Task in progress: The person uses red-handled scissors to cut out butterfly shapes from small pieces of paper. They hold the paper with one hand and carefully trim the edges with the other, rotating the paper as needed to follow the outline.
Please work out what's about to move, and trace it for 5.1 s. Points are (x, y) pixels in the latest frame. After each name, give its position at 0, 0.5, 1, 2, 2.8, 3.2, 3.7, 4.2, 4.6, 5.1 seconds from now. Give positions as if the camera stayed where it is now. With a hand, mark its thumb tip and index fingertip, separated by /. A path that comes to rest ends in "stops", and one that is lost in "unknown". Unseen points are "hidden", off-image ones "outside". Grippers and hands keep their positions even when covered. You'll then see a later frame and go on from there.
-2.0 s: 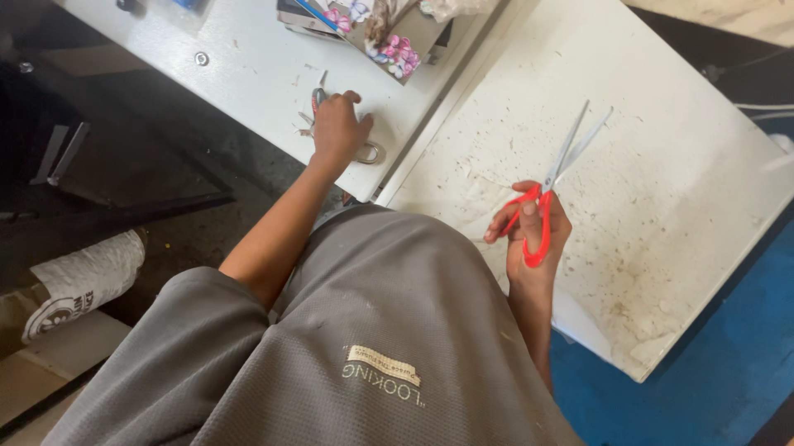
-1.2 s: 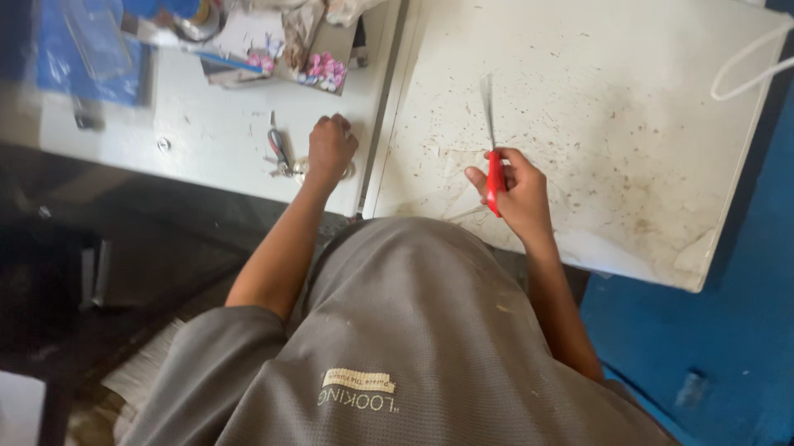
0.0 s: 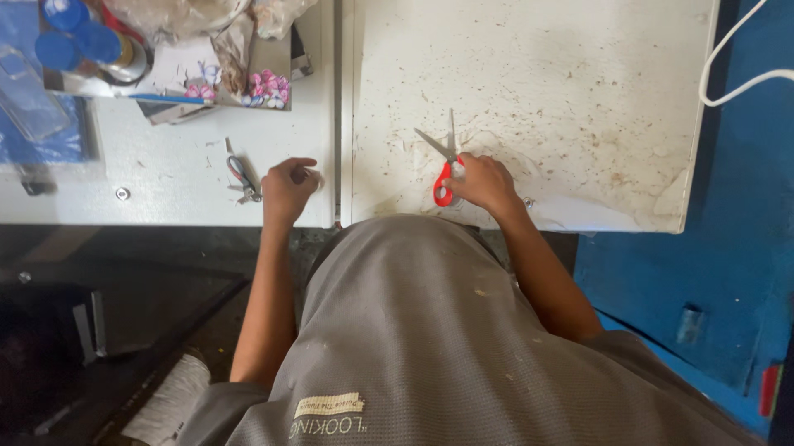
red-handled scissors: (450, 157) (463, 153) (464, 149) (458, 153) (459, 142) (461, 141) (472, 140) (468, 148) (449, 105) (348, 69)
paper square with pink-purple butterfly: hidden hidden hidden hidden hidden hidden hidden (247, 77) (246, 87) (300, 80)
paper piece with pink butterfly: hidden hidden hidden hidden hidden hidden hidden (229, 103) (222, 118) (277, 108)
small blank white paper slip: hidden hidden hidden hidden (143, 61) (128, 47) (112, 70) stops
left hand: (316, 176)/(311, 163) (233, 165)/(220, 158) (144, 70)/(127, 53) (181, 58)/(144, 62) (131, 66)/(115, 48) (137, 76)/(117, 51) (132, 84)/(96, 63) (238, 122)/(216, 106) (237, 132)/(221, 119) (279, 125)/(275, 115)
right hand: (445, 186)/(461, 165) (457, 181)/(472, 160) (457, 175)/(474, 152) (458, 172)/(478, 151) (455, 173)/(476, 144) (457, 171)/(478, 143) (464, 177)/(486, 144) (460, 181)/(482, 149) (448, 134)/(455, 105) (332, 111)/(341, 83)

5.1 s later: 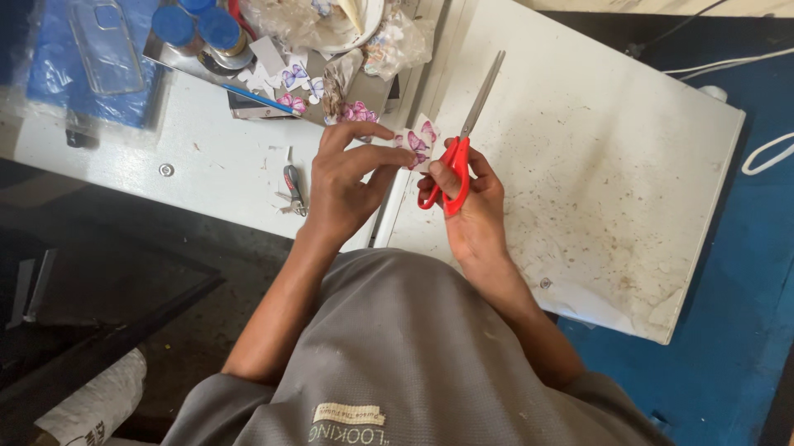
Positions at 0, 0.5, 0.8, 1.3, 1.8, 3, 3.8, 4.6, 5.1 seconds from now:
red-handled scissors: (464, 138) (473, 136) (475, 115) (401, 54) (465, 52) (433, 183) stops
paper square with pink-purple butterfly: (428, 131) (428, 138) (432, 115) (351, 70) (400, 75) (415, 142) (416, 141) (408, 148) (414, 153)
paper piece with pink butterfly: (414, 149) (414, 150) (411, 132) (312, 78) (300, 101) (256, 100) stops
left hand: (397, 160)/(407, 153) (403, 166)/(412, 163) (396, 155)/(401, 155) (313, 104)/(312, 108) (327, 97)/(329, 78) (400, 144)/(399, 125) (417, 155)/(409, 129) (411, 161)/(410, 128) (416, 165)/(407, 144)
right hand: (441, 165)/(448, 144) (441, 166)/(459, 144) (437, 156)/(455, 128) (375, 90)/(394, 62) (419, 99)/(444, 66) (435, 248)/(418, 190) (426, 242)/(425, 189) (425, 245)/(416, 197) (441, 248)/(416, 196)

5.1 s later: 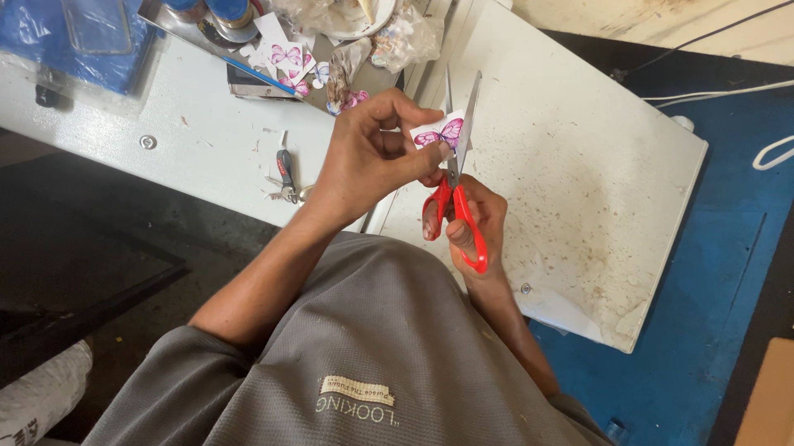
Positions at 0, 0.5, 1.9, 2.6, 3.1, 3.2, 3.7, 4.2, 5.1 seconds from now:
paper square with pink-purple butterfly: (439, 135) (437, 139) (433, 141) (431, 144) (442, 152) (443, 153) (437, 152) (427, 146) (432, 145)
left hand: (440, 147)/(432, 126) (440, 153)/(419, 133) (433, 156)/(421, 133) (433, 155)/(424, 135) (443, 165)/(429, 144) (444, 166)/(428, 144) (435, 163)/(429, 142) (425, 155)/(429, 131) (426, 147)/(428, 121)
right hand: (457, 231)/(427, 182) (461, 227)/(429, 190) (442, 225)/(425, 182) (441, 227)/(426, 184) (463, 236)/(429, 189) (464, 239)/(431, 190) (459, 239)/(433, 195) (447, 241)/(423, 191) (455, 241)/(423, 193)

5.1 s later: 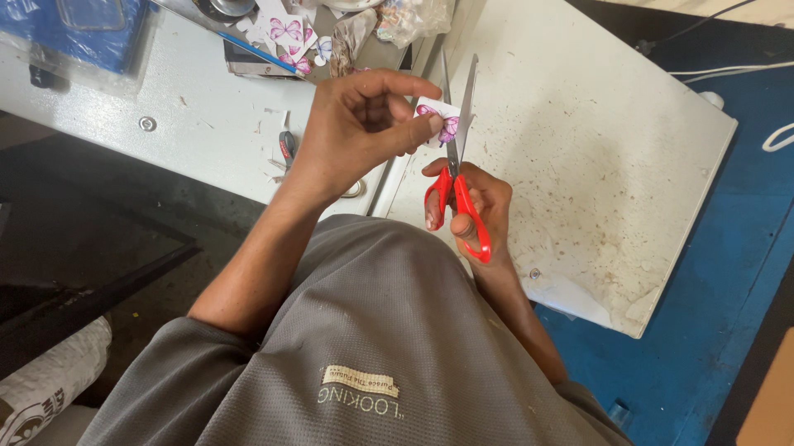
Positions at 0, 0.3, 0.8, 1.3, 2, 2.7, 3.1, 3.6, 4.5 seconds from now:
red-handled scissors: (453, 165) (455, 165) (471, 154) (469, 152) (472, 154) (461, 154) (462, 150) (466, 154) (469, 154)
metal padlock with keys: (289, 161) (289, 161) (289, 161) (336, 179) (227, 96) (21, 172) (224, 112) (302, 124) (295, 129)
paper square with pink-purple butterfly: (438, 123) (440, 124) (456, 117) (452, 117) (460, 117) (445, 118) (446, 115) (450, 118) (454, 125)
left hand: (431, 125)/(434, 97) (434, 125)/(434, 99) (390, 126)/(385, 108) (331, 201)/(340, 166) (255, 125)/(220, 73) (3, 80)/(46, 70) (234, 96)/(208, 102) (321, 133)/(293, 108) (459, 124)/(455, 103)
right hand: (462, 227)/(429, 174) (460, 225)/(431, 174) (480, 211)/(445, 165) (474, 205)/(443, 164) (476, 205)/(446, 161) (466, 206)/(435, 165) (468, 201)/(437, 160) (468, 201)/(440, 161) (472, 207)/(440, 161)

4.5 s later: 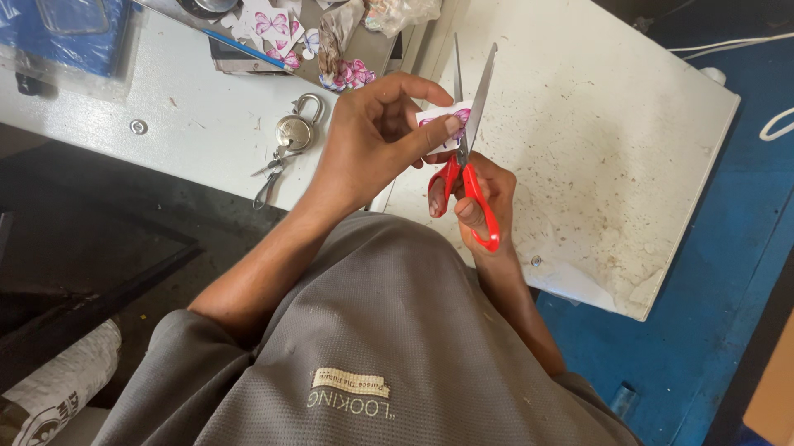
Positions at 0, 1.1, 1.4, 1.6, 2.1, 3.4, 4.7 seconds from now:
red-handled scissors: (463, 154) (465, 153) (461, 153) (459, 153) (454, 152) (458, 153) (441, 153)
paper square with pink-purple butterfly: (445, 125) (448, 129) (444, 129) (443, 129) (438, 130) (441, 138) (419, 127)
left hand: (450, 124)/(446, 102) (454, 127)/(440, 109) (450, 127)/(433, 110) (449, 128)/(432, 111) (444, 130)/(427, 113) (444, 134)/(440, 126) (424, 122)/(423, 106)
right hand: (466, 208)/(434, 161) (467, 210)/(440, 168) (464, 209)/(438, 168) (460, 208)/(438, 168) (449, 205)/(435, 174) (461, 206)/(437, 177) (435, 199)/(423, 161)

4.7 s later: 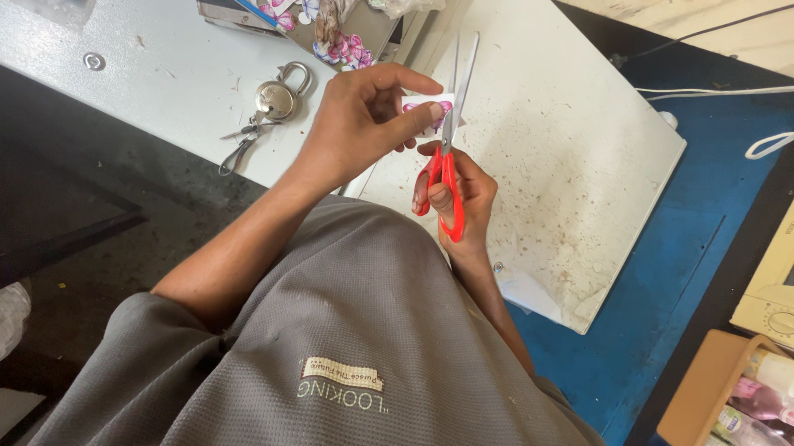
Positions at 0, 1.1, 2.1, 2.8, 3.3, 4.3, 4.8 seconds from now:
red-handled scissors: (445, 145) (453, 148) (448, 158) (449, 161) (451, 161) (452, 159) (462, 157)
paper square with pink-purple butterfly: (429, 115) (437, 126) (428, 125) (427, 128) (432, 121) (437, 99) (449, 107)
left hand: (436, 111)/(436, 94) (446, 122)/(446, 109) (436, 126)/(440, 107) (437, 130)/(440, 112) (438, 124)/(427, 81) (434, 104)/(420, 70) (443, 115)/(432, 87)
right hand: (437, 190)/(422, 150) (448, 199)/(430, 165) (438, 209)/(425, 163) (440, 213)/(426, 167) (440, 210)/(429, 165) (441, 203)/(431, 164) (457, 202)/(434, 162)

